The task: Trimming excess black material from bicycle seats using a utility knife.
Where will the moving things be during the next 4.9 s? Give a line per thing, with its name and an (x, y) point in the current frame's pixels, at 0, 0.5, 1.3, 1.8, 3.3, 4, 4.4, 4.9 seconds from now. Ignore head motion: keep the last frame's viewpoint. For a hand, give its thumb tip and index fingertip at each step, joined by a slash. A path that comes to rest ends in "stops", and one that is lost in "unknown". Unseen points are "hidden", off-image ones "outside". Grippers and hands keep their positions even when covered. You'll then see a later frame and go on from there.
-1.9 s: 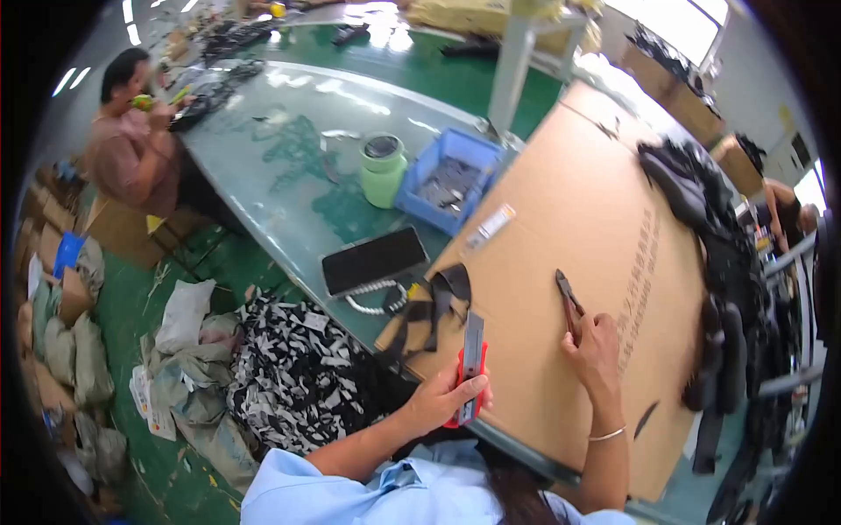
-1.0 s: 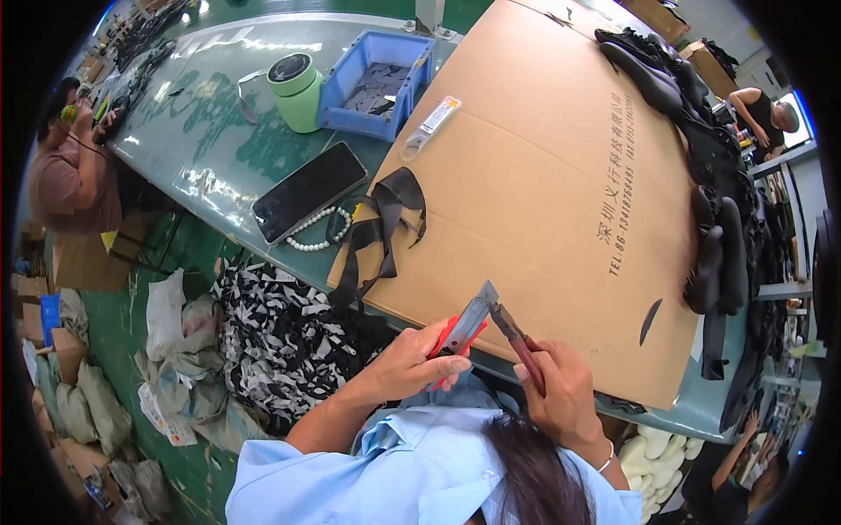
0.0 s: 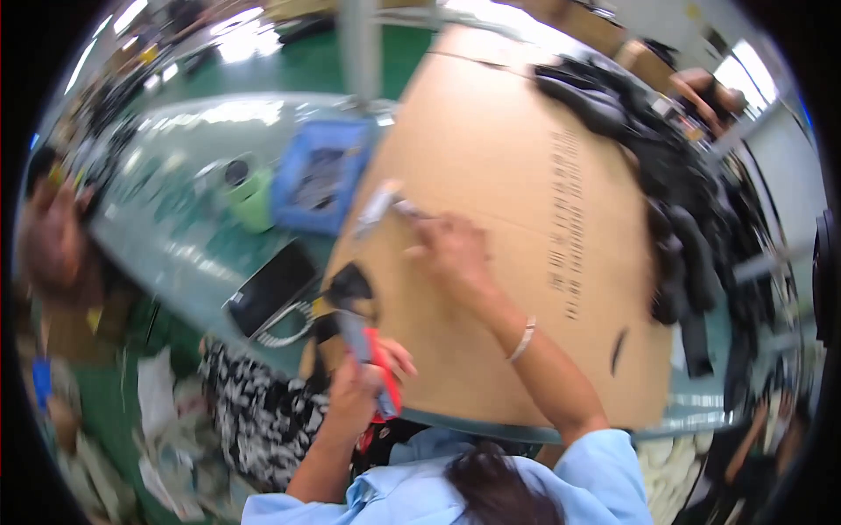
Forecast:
red utility knife: (372, 365) (653, 357) (620, 393) (610, 382) (597, 393) (603, 436) (592, 411) (596, 422)
red-handled pliers: (418, 218) (460, 249) stops
black bicycle seat: (694, 256) (694, 256) (539, 324) (536, 323) (554, 324) (558, 327) (556, 322) (540, 352)
left hand: (376, 365)/(391, 367) (686, 255)/(655, 215) (598, 427)/(604, 413) (572, 350)/(563, 346) (575, 364)/(567, 363) (561, 375)/(559, 364) (564, 363)/(559, 358) (583, 371)/(576, 362)
right hand: (414, 252)/(422, 228) (644, 357)/(645, 349) (613, 399)/(608, 393) (595, 401)/(613, 378) (595, 418)/(603, 382) (593, 449)/(616, 428) (594, 431)/(590, 401) (605, 426)/(609, 398)

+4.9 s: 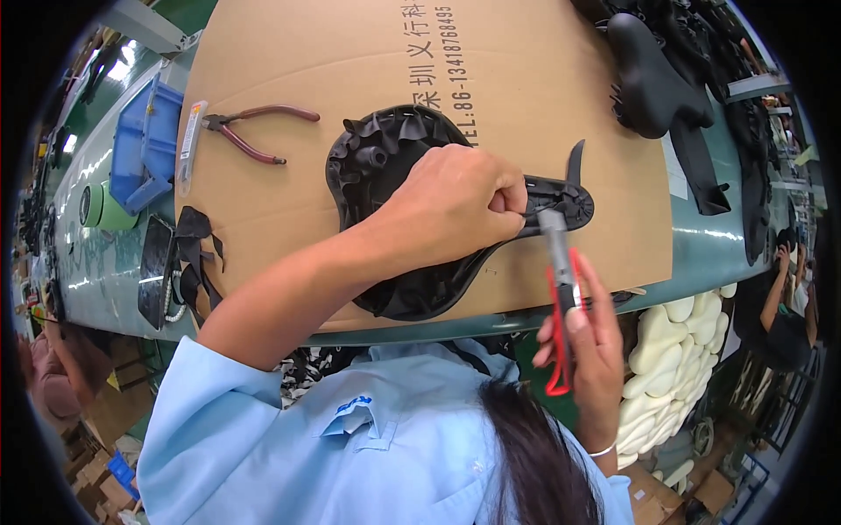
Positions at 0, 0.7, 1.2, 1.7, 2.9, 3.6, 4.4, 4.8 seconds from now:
red utility knife: (562, 299) (538, 290) (596, 306) (518, 196) (545, 199) (510, 268) (512, 289) (569, 220)
black bicycle seat: (427, 210) (426, 206) (446, 219) (379, 230) (391, 192) (439, 148) (411, 159) (431, 278)
thin black trimming sliver: hidden hidden (485, 89) (263, 259) stops
long black trimming strip: hidden hidden hidden hidden hidden outside (442, 55) (381, 160)
left hand: (513, 222)/(500, 210) (529, 195)/(513, 194) (502, 90)/(486, 87) (457, 247)/(429, 233) (483, 155)/(457, 147) outside (439, 25)/(437, 54) (381, 116)/(399, 183)
right hand: (576, 307)/(580, 256) (545, 288)/(548, 239) (572, 332)/(582, 277) (504, 232)/(519, 188) (550, 226)/(538, 161) (513, 294)/(546, 231) (516, 321)/(532, 261) (584, 243)/(560, 185)

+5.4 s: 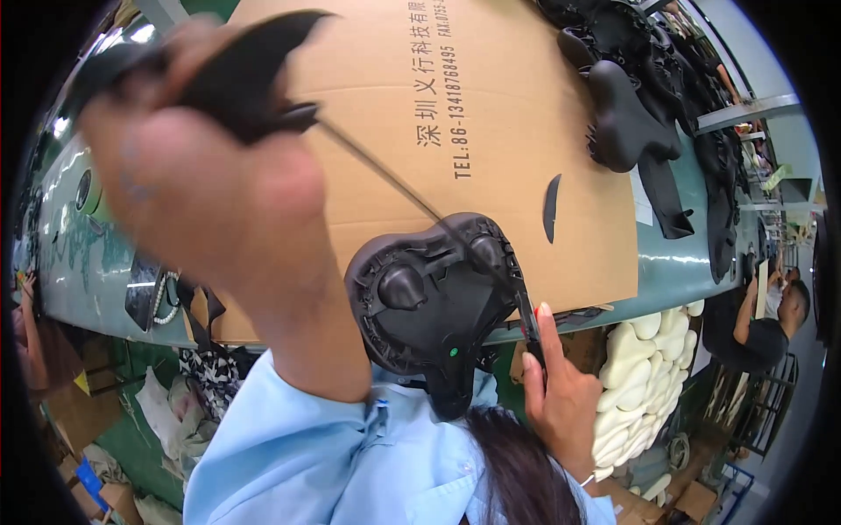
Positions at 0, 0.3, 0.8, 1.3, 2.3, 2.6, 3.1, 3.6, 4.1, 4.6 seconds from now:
red utility knife: (531, 328) (524, 334) (490, 326) (593, 178) (608, 273) (556, 300) (532, 215) (543, 270) (527, 278) (536, 340)
black bicycle seat: (434, 304) (416, 305) (414, 293) (405, 185) hidden hidden hidden hidden hidden hidden
black bicycle seat: (626, 123) (626, 123) (626, 123) (626, 123) (537, 151) (459, 195) (430, 199) (431, 209) (434, 212) (440, 215)
long black trimming strip: (250, 85) (316, 205) (286, 204) stops
left hand: (128, 55)/(149, 99) (259, 144)/(238, 137) (386, 237)/(367, 247) (369, 114)/(374, 130) (433, 159)/(473, 116) (360, 197)/(373, 179) (495, 213)/(475, 223) (484, 240)/(473, 241) (479, 254)/(466, 253) (483, 246)/(474, 244)
right hand: (526, 366)/(541, 312) (507, 357)/(539, 308) (488, 353)/(503, 298) (554, 190)/(599, 152) (622, 269)/(615, 254) (532, 313)/(539, 288) (513, 251)/(526, 220) (539, 293)/(560, 245) (537, 303)/(536, 256) (544, 371)/(542, 327)

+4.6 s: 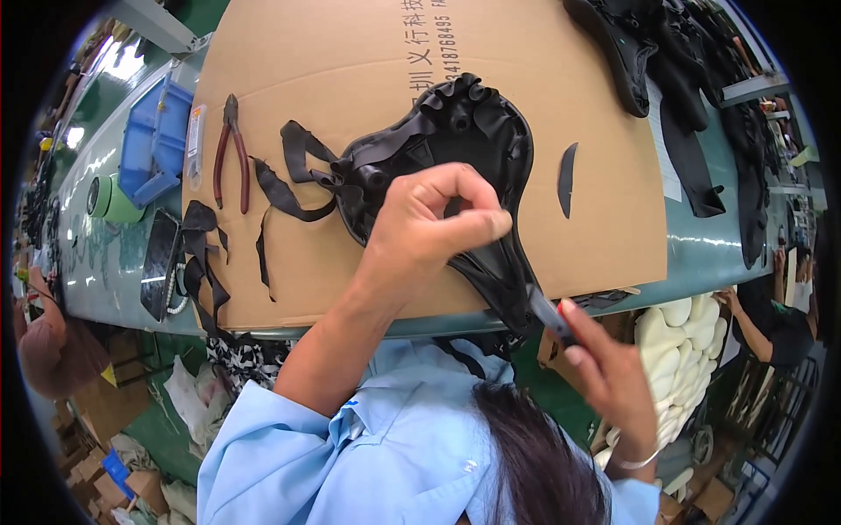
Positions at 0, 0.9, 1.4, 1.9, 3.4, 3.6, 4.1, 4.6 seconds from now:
red utility knife: (557, 323) (522, 295) (631, 303) (485, 339) (507, 301) (520, 278) (526, 218) (496, 280)
black bicycle seat: (444, 181) (463, 186) (433, 201) (453, 212) (392, 227) (377, 220) (395, 191) (393, 165)
long black trimming strip: hidden hidden hidden hidden (420, 233) (442, 240) (479, 136) (322, 27)
left hand: (493, 215)/(483, 213) (470, 242)/(463, 237) (487, 255)/(476, 247) (524, 196)/(516, 196) (410, 231)/(416, 239) (395, 211)/(417, 202) (482, 94)/(478, 112) outside/(350, 3)
right hand: (564, 358)/(564, 309) (536, 336)/(533, 294) (608, 332)/(631, 281) (484, 352)/(491, 290) (514, 350)/(519, 295) (530, 308)/(530, 253) (526, 243)/(535, 181) (495, 301)/(523, 240)

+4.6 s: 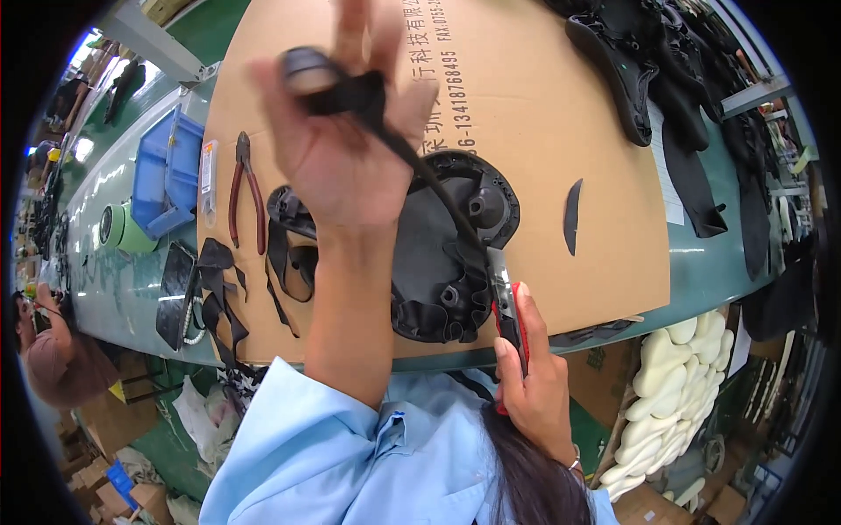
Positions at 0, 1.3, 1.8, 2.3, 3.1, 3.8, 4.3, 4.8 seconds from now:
red utility knife: (507, 318) (569, 255) (545, 328) (561, 267) (607, 170) (572, 288) (534, 295) (590, 376)
black bicycle seat: (427, 247) (446, 301) (392, 346) (452, 327) hidden hidden hidden hidden
black bicycle seat: (616, 74) (616, 74) (616, 74) (616, 74) (569, 79) (452, 217) (444, 217) (444, 225)
long black trimming strip: (355, 100) (401, 227) (317, 159) (387, 179) (332, 216) stops
left hand: (301, 42)/(383, 80) (377, 193)/(391, 198) (272, 34)/(308, 98) (401, 210)/(373, 181) (386, 51)/(393, 57) (506, 244)/(491, 244) (488, 258)/(478, 258) (493, 331)/(486, 323)
right hand: (507, 337)/(533, 280) (576, 285)/(561, 237) (563, 361)/(550, 305) (512, 309)/(561, 255) (586, 179)/(607, 173) (563, 314)/(583, 277) (546, 324)/(548, 274) (581, 387)/(587, 346)

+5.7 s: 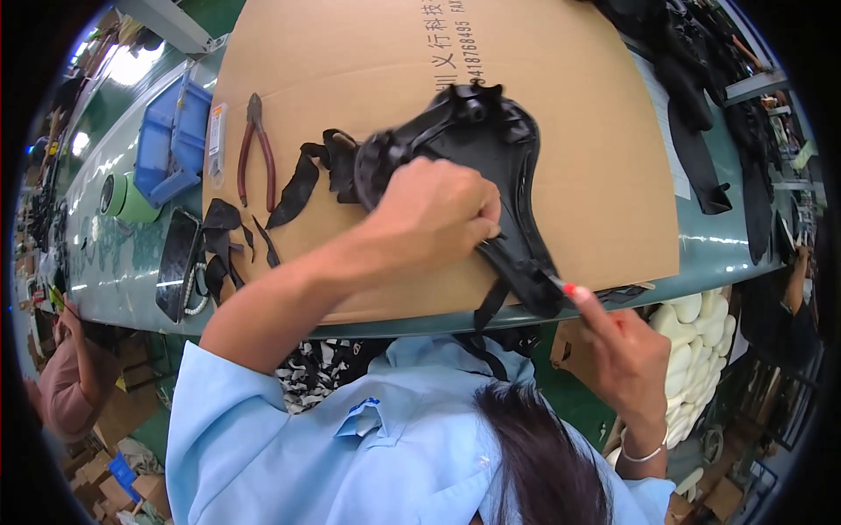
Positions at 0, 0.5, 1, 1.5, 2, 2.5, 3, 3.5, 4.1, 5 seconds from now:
red utility knife: (565, 289) (541, 318) (566, 293) (561, 163) (551, 249) (558, 250) (554, 210) (536, 258) (548, 283) (554, 248)
black bicycle seat: (463, 177) (475, 203) (471, 206) (436, 205) (444, 213) (439, 202) (433, 187) (474, 190) (432, 213) (412, 210)
small black trimming scrap: hidden hidden (520, 75) (456, 60) stops
long black trimming strip: hidden hidden hidden hidden (494, 243) (504, 258) (516, 134) (489, 84) (465, 128) (431, 130)
left hand: (488, 229)/(480, 222) (536, 227)/(523, 220) (536, 92)/(529, 84) (499, 214)/(474, 215) (508, 236)/(502, 238) (486, 219)/(494, 221) (521, 118)/(503, 130) (548, 52)/(528, 82) (461, 71)/(451, 103) (404, 97)/(397, 105)
right hand: (599, 329)/(590, 282) (551, 316)/(555, 269) (541, 312)/(544, 278) (542, 188)/(545, 165) (575, 297)/(566, 238) (567, 286)/(569, 233) (553, 232)/(558, 177) (538, 287)/(560, 233) (555, 314)/(549, 258) (555, 274)/(558, 216)

